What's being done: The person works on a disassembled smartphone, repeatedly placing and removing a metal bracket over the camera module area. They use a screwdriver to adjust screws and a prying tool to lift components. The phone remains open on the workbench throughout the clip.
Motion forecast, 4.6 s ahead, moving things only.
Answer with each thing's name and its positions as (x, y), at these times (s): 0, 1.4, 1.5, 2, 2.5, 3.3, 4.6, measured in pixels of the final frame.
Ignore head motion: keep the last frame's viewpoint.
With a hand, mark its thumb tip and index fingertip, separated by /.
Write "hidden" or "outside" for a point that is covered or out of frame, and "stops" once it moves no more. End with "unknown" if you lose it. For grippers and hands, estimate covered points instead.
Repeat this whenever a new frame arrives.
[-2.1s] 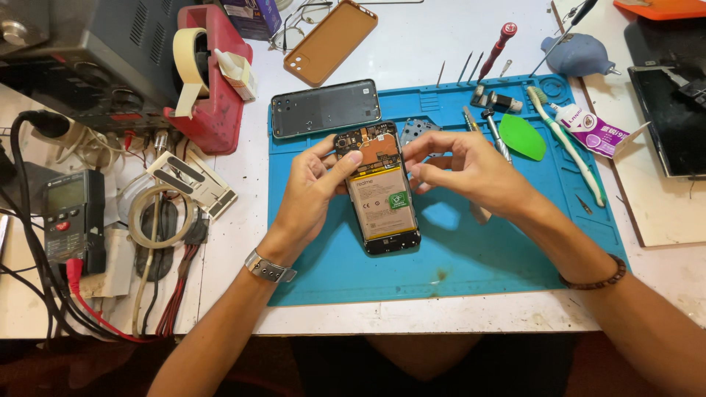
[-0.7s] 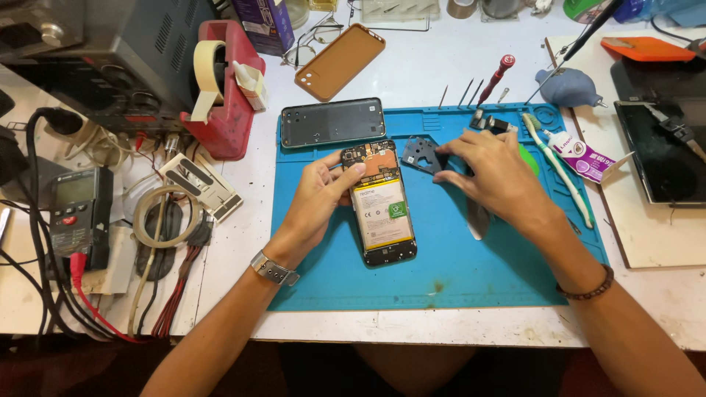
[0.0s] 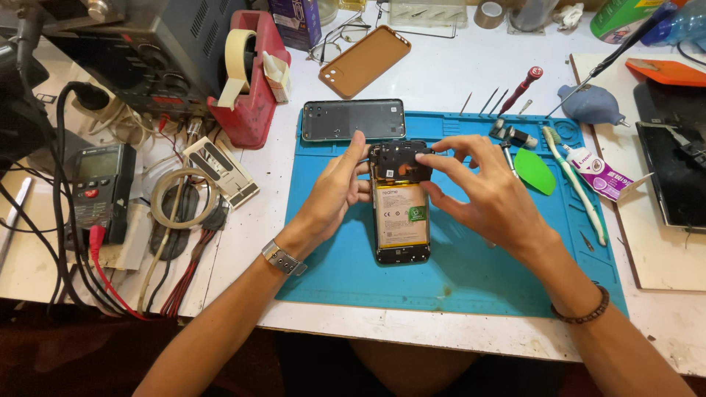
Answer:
left hand: (358, 134)/(393, 147) (391, 159)/(403, 145) (392, 160)/(406, 146) (396, 161)/(411, 151) (388, 164)/(401, 152) (390, 164)/(402, 150) (410, 166)/(414, 139)
right hand: (432, 177)/(422, 156) (433, 155)/(417, 153) (428, 152)/(415, 155) (432, 154)/(426, 161) (437, 164)/(433, 167) (435, 180)/(429, 177) (433, 182)/(433, 143)

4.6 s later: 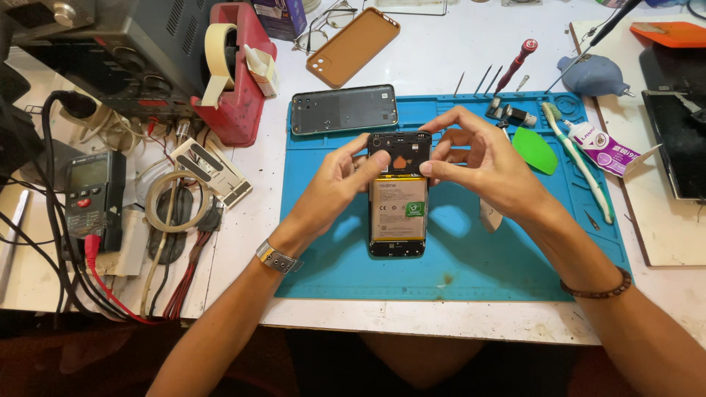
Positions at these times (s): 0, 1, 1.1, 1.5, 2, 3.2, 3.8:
opened smartphone with exposed battery: (398, 195) (391, 214) (390, 216) (389, 212) (391, 213) (361, 241) (364, 244)
black metal cover bracket: (399, 154) (402, 174) (401, 175) (399, 168) (399, 172) (398, 192) (400, 199)
left hand: (397, 155)/(402, 126) (406, 190)/(408, 158) (403, 191)/(407, 162) (399, 182)/(403, 150) (403, 184)/(405, 153) (385, 201)/(410, 182) (385, 203)/(409, 196)
right hand: (425, 170)/(422, 128) (428, 163)/(420, 158) (427, 165)/(419, 161) (442, 159)/(421, 159) (424, 167)/(424, 165) (425, 200)/(418, 198) (420, 200)/(423, 194)

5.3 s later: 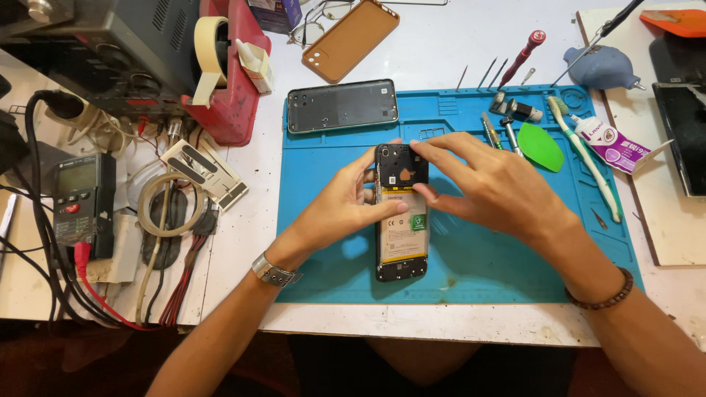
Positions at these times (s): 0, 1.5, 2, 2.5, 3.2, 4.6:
opened smartphone with exposed battery: (402, 213) (396, 242) (405, 265) (405, 263) (396, 227) (400, 223)
black metal cover bracket: (402, 167) (438, 142) stops
left hand: (411, 206)/(410, 142) (406, 192)/(382, 195) (411, 213)/(386, 218) (411, 212)/(385, 218) (406, 184)/(380, 192) (414, 182)/(404, 184)
right hand: (424, 185)/(415, 150) (445, 191)/(445, 216) (446, 214)/(431, 238) (447, 214)/(432, 236) (430, 179)/(429, 180) (434, 178)/(422, 174)

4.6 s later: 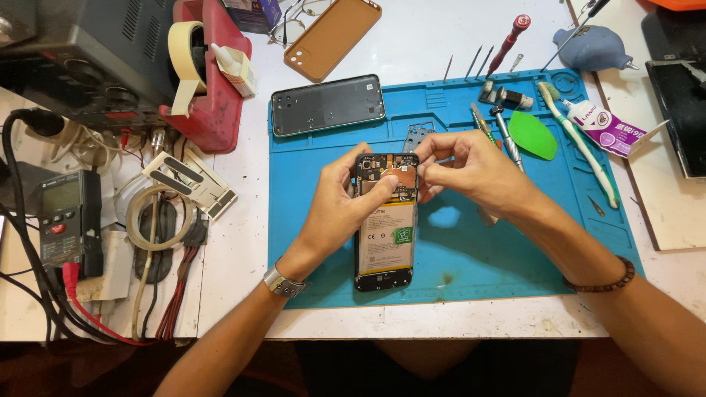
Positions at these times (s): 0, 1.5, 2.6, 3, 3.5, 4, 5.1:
opened smartphone with exposed battery: (386, 222) (386, 219) (385, 211) (387, 213) (385, 208) (388, 212) (383, 206)
left hand: (397, 180)/(387, 182) (398, 178)/(390, 180) (392, 172)/(381, 178) (389, 173)/(378, 179) (391, 170)/(382, 173) (390, 176)/(380, 178) (386, 169)/(376, 172)
right hand: (420, 174)/(407, 170) (415, 165)/(411, 170) (418, 161)/(407, 153) (416, 164)/(408, 154) (424, 149)/(415, 127) (421, 159)/(411, 144) (417, 176)/(405, 163)

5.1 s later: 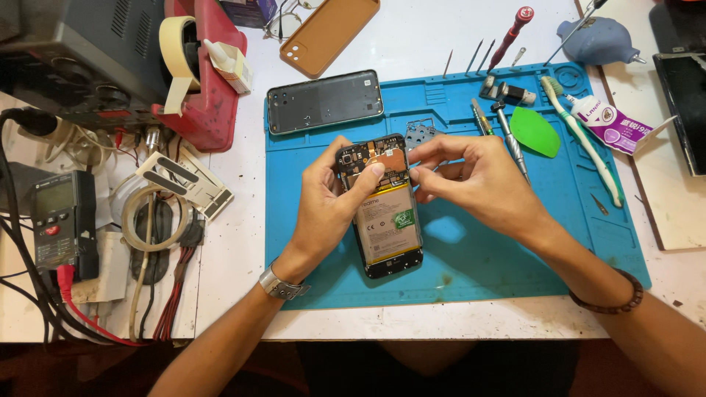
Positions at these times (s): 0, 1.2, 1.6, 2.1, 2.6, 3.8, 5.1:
opened smartphone with exposed battery: (381, 206) (376, 208) (373, 209) (370, 203) (391, 184) (390, 192) (391, 191)
slim metal prying tool: hidden hidden (496, 165) (485, 141) (479, 92) (457, 175) (454, 176)
left hand: (383, 168)/(373, 172) (377, 165)/(361, 172) (373, 161)/(353, 175) (365, 157)/(349, 170) (364, 163)/(376, 129) (374, 170)/(391, 141) (378, 172)/(391, 144)
right hand: (416, 175)/(403, 162) (432, 165)/(442, 134) (478, 133)/(481, 137) (498, 158)/(500, 152) (473, 102)/(479, 89) (422, 172)/(460, 169) (415, 173)/(445, 173)

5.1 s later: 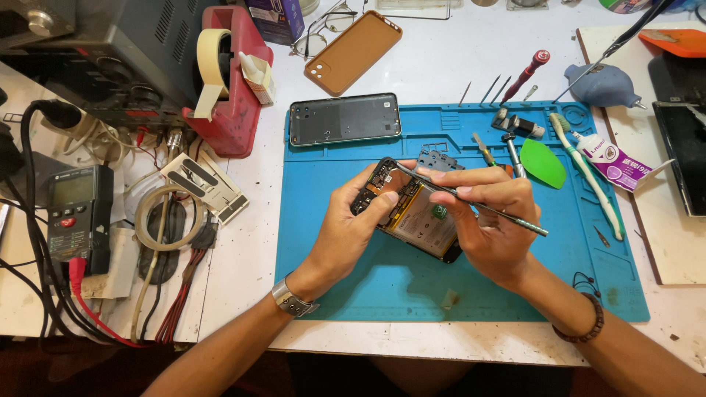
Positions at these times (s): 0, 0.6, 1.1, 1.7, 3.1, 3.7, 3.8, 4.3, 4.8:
slim metal prying tool: (472, 200) (484, 174) (481, 193) (483, 206) (468, 229) (458, 233) stops
left hand: (399, 191)/(413, 165) (400, 190)/(412, 167) (397, 190)/(418, 169) (403, 191)/(414, 180) (403, 190)/(416, 181) (401, 188)/(417, 178) (400, 189)/(415, 177) (404, 188)/(416, 179) (403, 192)/(416, 184)
right hand: (435, 194)/(463, 196) (446, 173)/(474, 170) (445, 192)/(475, 186) (454, 200)/(481, 197) (430, 218)/(446, 221) (422, 221)/(439, 224) (420, 225)/(437, 228) (421, 231)/(436, 232) (420, 222)/(436, 225)

